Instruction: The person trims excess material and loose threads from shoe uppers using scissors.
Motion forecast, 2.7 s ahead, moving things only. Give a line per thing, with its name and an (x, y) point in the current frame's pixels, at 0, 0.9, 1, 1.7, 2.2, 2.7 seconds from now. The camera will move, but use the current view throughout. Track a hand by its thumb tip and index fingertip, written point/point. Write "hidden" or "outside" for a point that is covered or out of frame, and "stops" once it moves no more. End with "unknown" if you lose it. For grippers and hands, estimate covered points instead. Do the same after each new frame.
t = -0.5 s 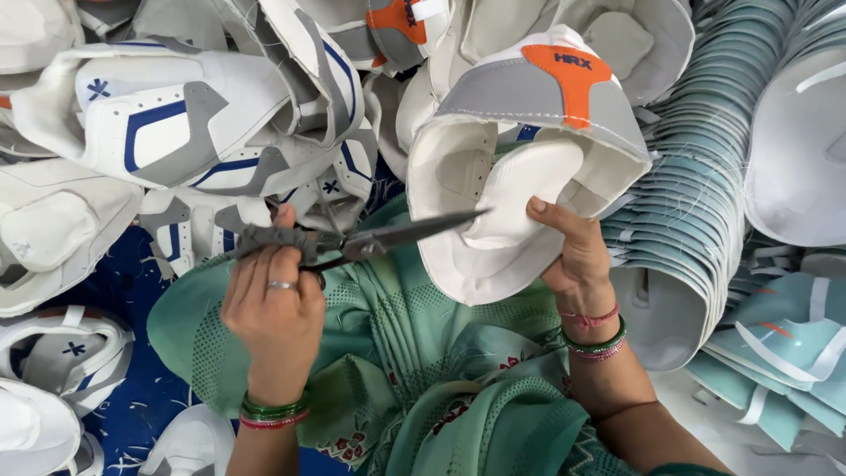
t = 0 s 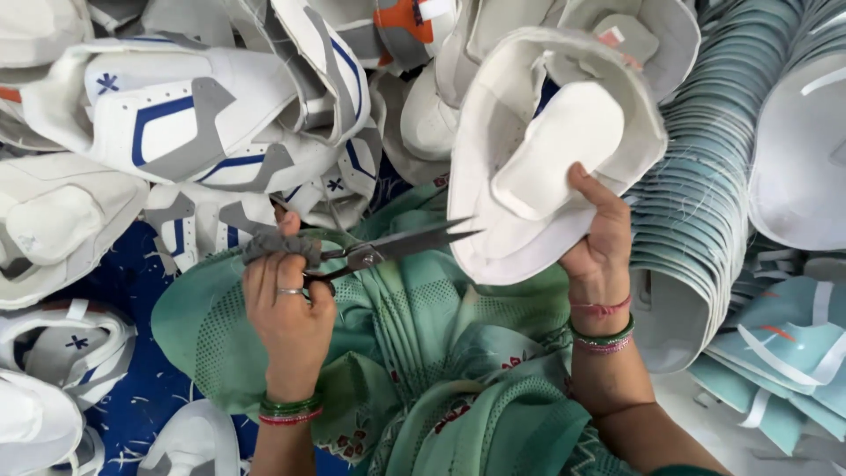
large metal scissors: (362, 253) (408, 258) (403, 260) (345, 196) (407, 265) (423, 261)
white shoe upper with grey and orange heel: (553, 152) (559, 128) (536, 127) (490, 179) (678, 124) (693, 133)
left hand: (302, 275)/(298, 256) (360, 288)/(358, 264) (364, 290)/(364, 269) (435, 224)/(420, 217) (363, 299)/(356, 263) (357, 296)/(360, 271)
right hand: (576, 170)/(573, 145) (659, 159)/(605, 116) (639, 162)/(591, 127) (604, 212)/(527, 175) (633, 233)/(626, 159) (566, 241)/(647, 168)

